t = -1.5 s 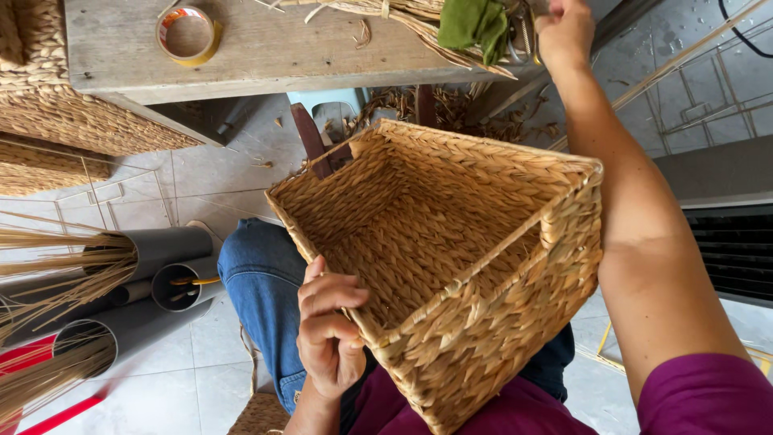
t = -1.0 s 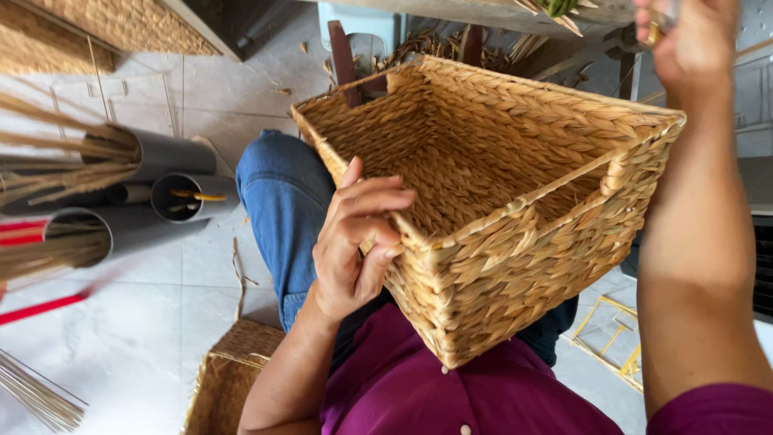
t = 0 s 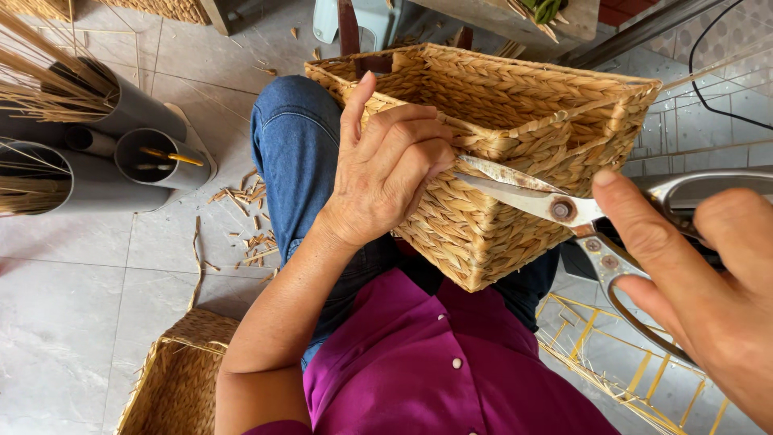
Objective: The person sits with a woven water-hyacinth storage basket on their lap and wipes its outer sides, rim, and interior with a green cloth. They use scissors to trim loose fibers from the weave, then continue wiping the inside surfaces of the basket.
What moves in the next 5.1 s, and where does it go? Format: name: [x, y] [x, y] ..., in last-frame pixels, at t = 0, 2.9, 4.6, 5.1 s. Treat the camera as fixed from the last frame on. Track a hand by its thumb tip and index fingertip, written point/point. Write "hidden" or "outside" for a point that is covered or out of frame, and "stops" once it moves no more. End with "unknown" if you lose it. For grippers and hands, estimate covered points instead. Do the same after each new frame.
woven water-hyacinth basket: [489, 151] [534, 154] hidden hidden
green cloth: [542, 10] [713, 109] [656, 175] [623, 173]
left hand: [448, 151]/[444, 147] [448, 127]/[431, 144] unknown
right hand: [645, 288]/[612, 185] [752, 117]/[739, 94] [613, 183]/[642, 166] [590, 181]/[610, 145]

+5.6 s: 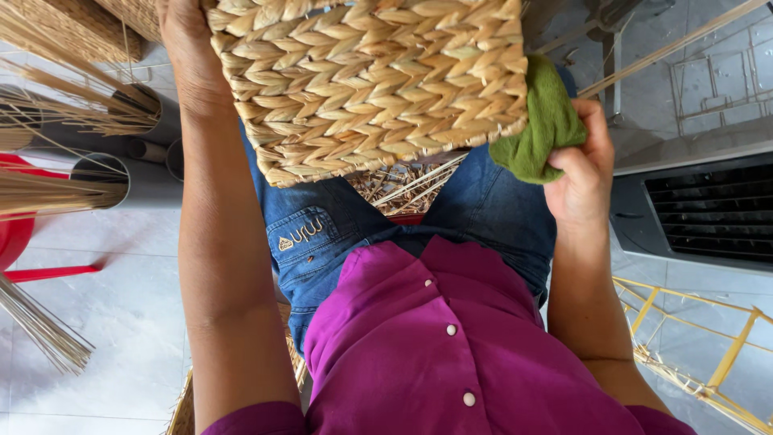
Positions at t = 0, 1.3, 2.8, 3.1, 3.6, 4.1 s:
woven water-hyacinth basket: [374, 85] [357, 118] [448, 133] [433, 126] [436, 128] [435, 133]
green cloth: [540, 123] [590, 17] [613, 226] [629, 190] [403, 171] [438, 165]
left hand: outside [26, 151]/[83, 122] [290, 97]/[281, 44] [298, 93]/[271, 38] [299, 98]/[270, 42] [309, 101]/[269, 47]
right hand: [555, 155]/[565, 109] outside [662, 227]/[639, 191] [639, 216]/[657, 182] [414, 196]/[393, 171] [426, 193]/[418, 167]

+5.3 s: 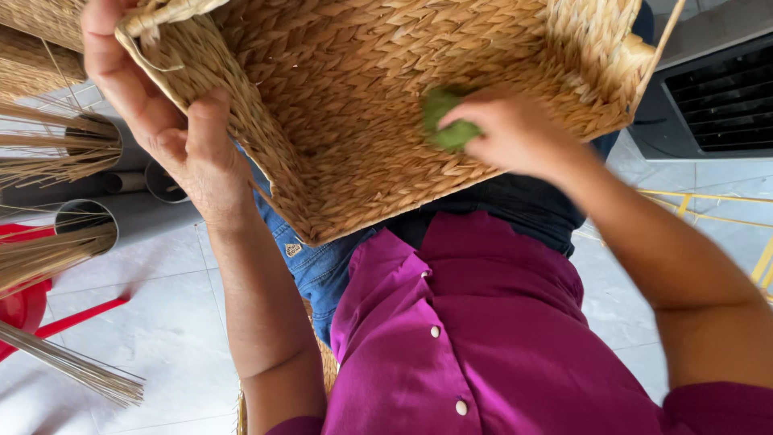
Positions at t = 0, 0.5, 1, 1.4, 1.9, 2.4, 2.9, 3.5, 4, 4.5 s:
woven water-hyacinth basket: [386, 91] [389, 92] [386, 92] [389, 84] [392, 87] [394, 81] [406, 65] [395, 73] [389, 81] [395, 63]
green cloth: [449, 118] [333, 188] [519, 86] [326, 179] [483, 83] [419, 110] [362, 140] [505, 73] [383, 143] [522, 38]
left hand: [215, 87]/[124, 27] [211, 91]/[119, 34] [217, 94]/[125, 36] [218, 89]/[125, 29] [222, 88]/[131, 31] [222, 91]/[129, 34] [221, 83]/[122, 12] [224, 85]/[135, 26] [217, 84]/[124, 27] [211, 97]/[116, 27]
right hand: [474, 144]/[449, 130] [353, 218]/[323, 197] [529, 106]/[514, 79] [348, 209]/[312, 190] [485, 113]/[468, 94] [441, 125]/[405, 113] [377, 162]/[344, 151] [519, 97]/[495, 73] [416, 152]/[385, 144] [562, 58]/[554, 40]

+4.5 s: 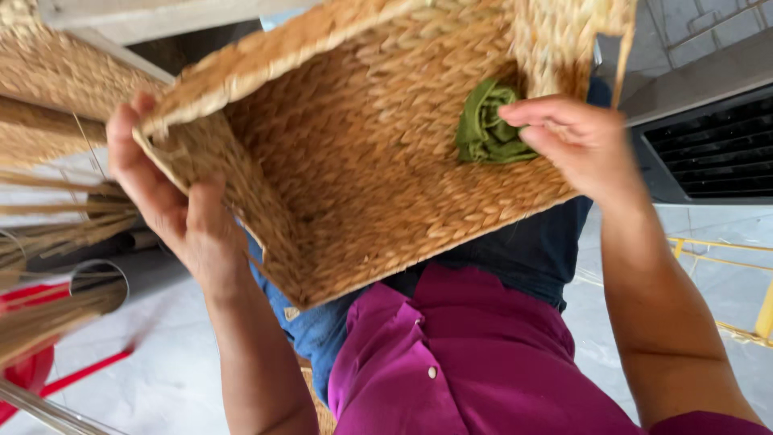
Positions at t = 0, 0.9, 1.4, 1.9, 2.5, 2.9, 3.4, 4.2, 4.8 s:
woven water-hyacinth basket: [380, 139] [366, 160] [384, 125] [369, 163] [366, 165] [365, 156] [366, 156] [368, 158] [382, 172]
metal scissors: hidden outside hidden hidden [471, 144] [478, 144] [479, 153] [475, 156] [480, 120]
left hand: [216, 176]/[137, 127] [155, 231]/[81, 205] [207, 216]/[94, 164] [192, 186]/[139, 130] [373, 164]/[383, 146] [391, 168]/[405, 139] [394, 162]/[403, 149] [404, 145]/[403, 141] [452, 386]/[442, 353]
right hand: [532, 128]/[524, 113] outside unknown

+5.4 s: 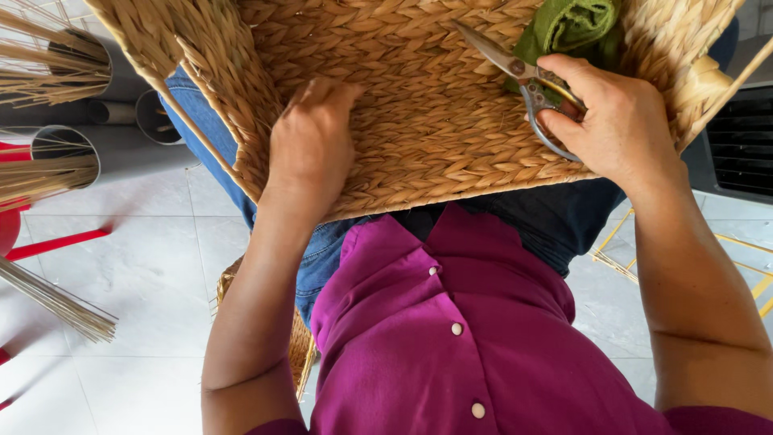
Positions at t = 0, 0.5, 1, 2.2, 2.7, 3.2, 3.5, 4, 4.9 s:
woven water-hyacinth basket: [405, 85] [402, 82] [403, 84] [396, 87] [403, 90] [399, 92] [399, 92] [397, 86] [391, 98]
metal scissors: [525, 75] [516, 83] [449, 118] [404, 134] [482, 170] [462, 182] [439, 189] [556, 167] [568, 185]
left hand: [336, 113]/[355, 93] [328, 133]/[334, 132] [322, 122]/[323, 116] [326, 111]/[327, 112] [356, 167]/[368, 163] [360, 171]/[354, 174] [359, 173]/[354, 173] [356, 168]/[350, 164] [474, 164]/[464, 159]
right hand: [543, 114]/[545, 64] [534, 121]/[535, 73] [478, 147]/[460, 99] [421, 152]/[413, 122] [523, 206]/[489, 151] [507, 217]/[476, 166] [479, 221]/[454, 177] [570, 207]/[570, 156] [584, 232]/[568, 169]

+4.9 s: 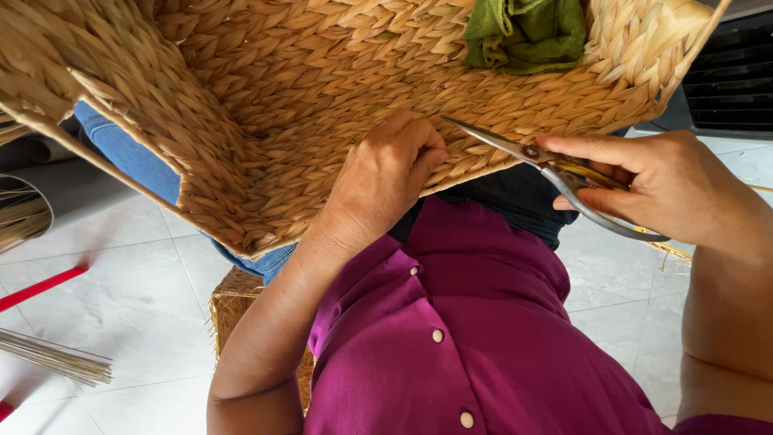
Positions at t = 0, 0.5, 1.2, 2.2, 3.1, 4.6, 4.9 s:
woven water-hyacinth basket: [344, 97] [343, 94] [344, 92] [347, 69] [335, 34] [315, 28] [308, 21]
metal scissors: [543, 158] [557, 167] [543, 170] [744, 15] [718, 47] [681, 106] [674, 82]
left hand: [443, 154]/[432, 151] [436, 152]/[432, 149] [434, 145]/[432, 143] [460, 187]/[489, 139] [617, 40]/[622, 23] outside outside
right hand: [565, 205]/[541, 143] [597, 210]/[561, 153] [588, 197]/[546, 153] [730, 56]/[727, 6] [703, 102]/[698, 39] [703, 152]/[660, 116] [721, 128]/[655, 89]

